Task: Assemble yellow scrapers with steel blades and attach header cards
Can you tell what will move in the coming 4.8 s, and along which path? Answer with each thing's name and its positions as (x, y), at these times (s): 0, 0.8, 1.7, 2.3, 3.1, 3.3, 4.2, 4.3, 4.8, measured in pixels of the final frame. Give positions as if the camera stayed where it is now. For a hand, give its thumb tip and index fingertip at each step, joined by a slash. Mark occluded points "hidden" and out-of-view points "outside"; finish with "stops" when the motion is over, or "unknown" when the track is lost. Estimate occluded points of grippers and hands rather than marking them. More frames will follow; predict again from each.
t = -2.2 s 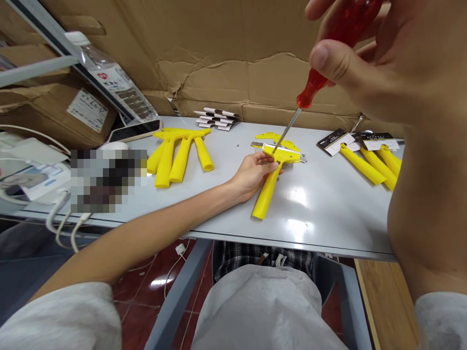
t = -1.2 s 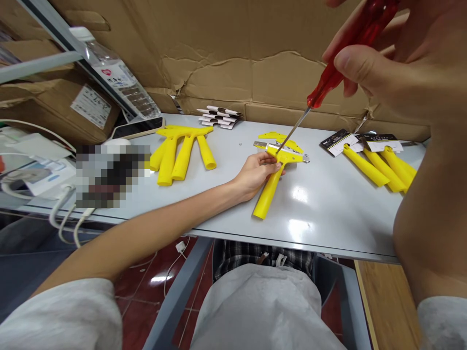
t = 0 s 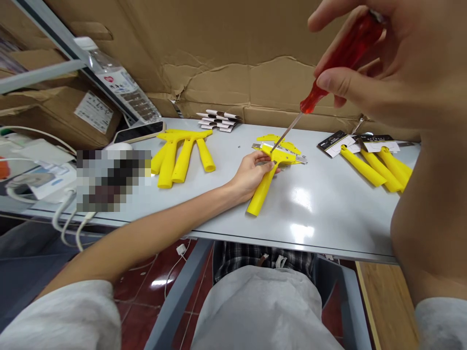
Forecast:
red-handled screwdriver: (323, 86) (380, 111) (313, 160) (341, 171) stops
yellow scraper with blade: (267, 178) (263, 170) (272, 163) (281, 169) (283, 168) (283, 165) (284, 171) stops
left hand: (276, 164)/(274, 157) (270, 155)/(273, 148) (267, 145)/(266, 140) (270, 144)/(267, 137) (278, 150)/(272, 134) (277, 148)/(264, 133) unknown
right hand: (327, 77)/(310, 29) (374, 135)/(399, 112) (307, 162)/(312, 164) (274, 173)/(278, 178) (277, 176)/(274, 174) (275, 175)/(279, 172) (281, 174)/(283, 167) stops

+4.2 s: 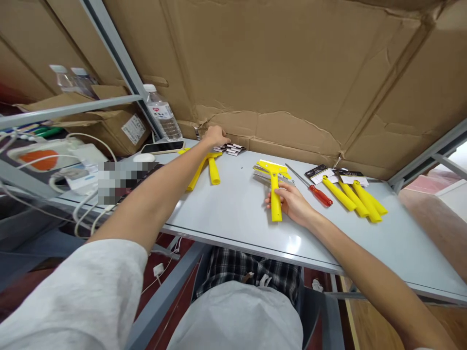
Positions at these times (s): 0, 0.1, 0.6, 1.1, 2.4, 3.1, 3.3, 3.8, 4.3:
yellow scraper with blade: (275, 190) (276, 190) (275, 190) (277, 188) (294, 170) (312, 165) (310, 166) (304, 173) (285, 184)
black and white header card: hidden hidden (236, 152) (248, 138) hidden (271, 190) (275, 190) (277, 180) (279, 184)
right hand: (272, 191)/(274, 186) (272, 191)/(274, 186) (272, 191)/(274, 186) (274, 189)/(276, 184) (288, 174)/(293, 171) (304, 163)/(310, 168) (302, 165)/(309, 169) (292, 169)/(294, 175) (281, 181)/(279, 180)

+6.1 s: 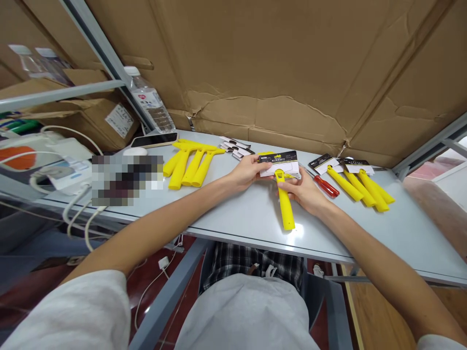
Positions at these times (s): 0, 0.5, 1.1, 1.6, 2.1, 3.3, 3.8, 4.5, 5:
yellow scraper with blade: (283, 193) (280, 196) (282, 197) (280, 202) (280, 207) (270, 217) (295, 216) (360, 185) (353, 187)
black and white header card: (279, 164) (274, 167) (273, 169) (277, 175) (276, 179) (264, 185) (281, 184) (339, 161) (338, 163)
left hand: (275, 166)/(275, 161) (268, 169)/(268, 158) (269, 171)/(270, 163) (269, 170)/(269, 171) (265, 174)/(263, 178) (250, 208)/(252, 192) stops
right hand: (278, 182)/(288, 169) (274, 187)/(283, 167) (277, 194)/(273, 181) (278, 197)/(271, 190) (274, 199)/(268, 194) (276, 193)/(284, 189) (297, 189)/(296, 181) (346, 165)/(347, 160) (340, 170)/(347, 167)

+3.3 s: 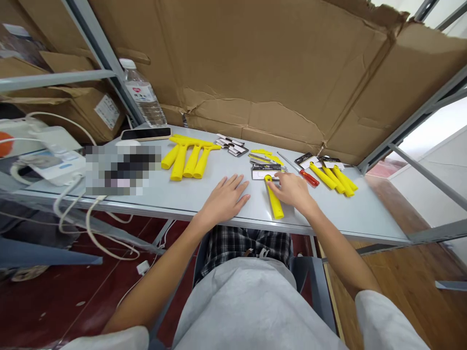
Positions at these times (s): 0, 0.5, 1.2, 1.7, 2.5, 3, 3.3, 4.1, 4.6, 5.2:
yellow scraper with blade: (272, 193) (292, 192) (334, 175) (330, 176) stops
black and white header card: (266, 171) (279, 171) (319, 157) (319, 159) (319, 157) stops
yellow scraper handle: (180, 158) (180, 158) (180, 158) (180, 158) (180, 158) (178, 162) (181, 162) (268, 186) (267, 191) (265, 189)
left hand: (248, 195)/(248, 183) (248, 195)/(249, 184) (248, 196)/(249, 184) (248, 195)/(250, 184) (248, 196)/(249, 184) (188, 146)/(179, 142) (197, 151)/(187, 145) (274, 177)/(266, 163) (229, 159)/(221, 149) (241, 156)/(237, 150)
right hand: (270, 182)/(276, 180) (287, 179)/(285, 174) (324, 162)/(324, 158) (319, 165)/(324, 163) (315, 166)/(324, 170) (294, 158)/(298, 159) (294, 161)/(296, 163) (277, 161)/(274, 164) (272, 170)/(273, 169) (273, 171)/(276, 168)

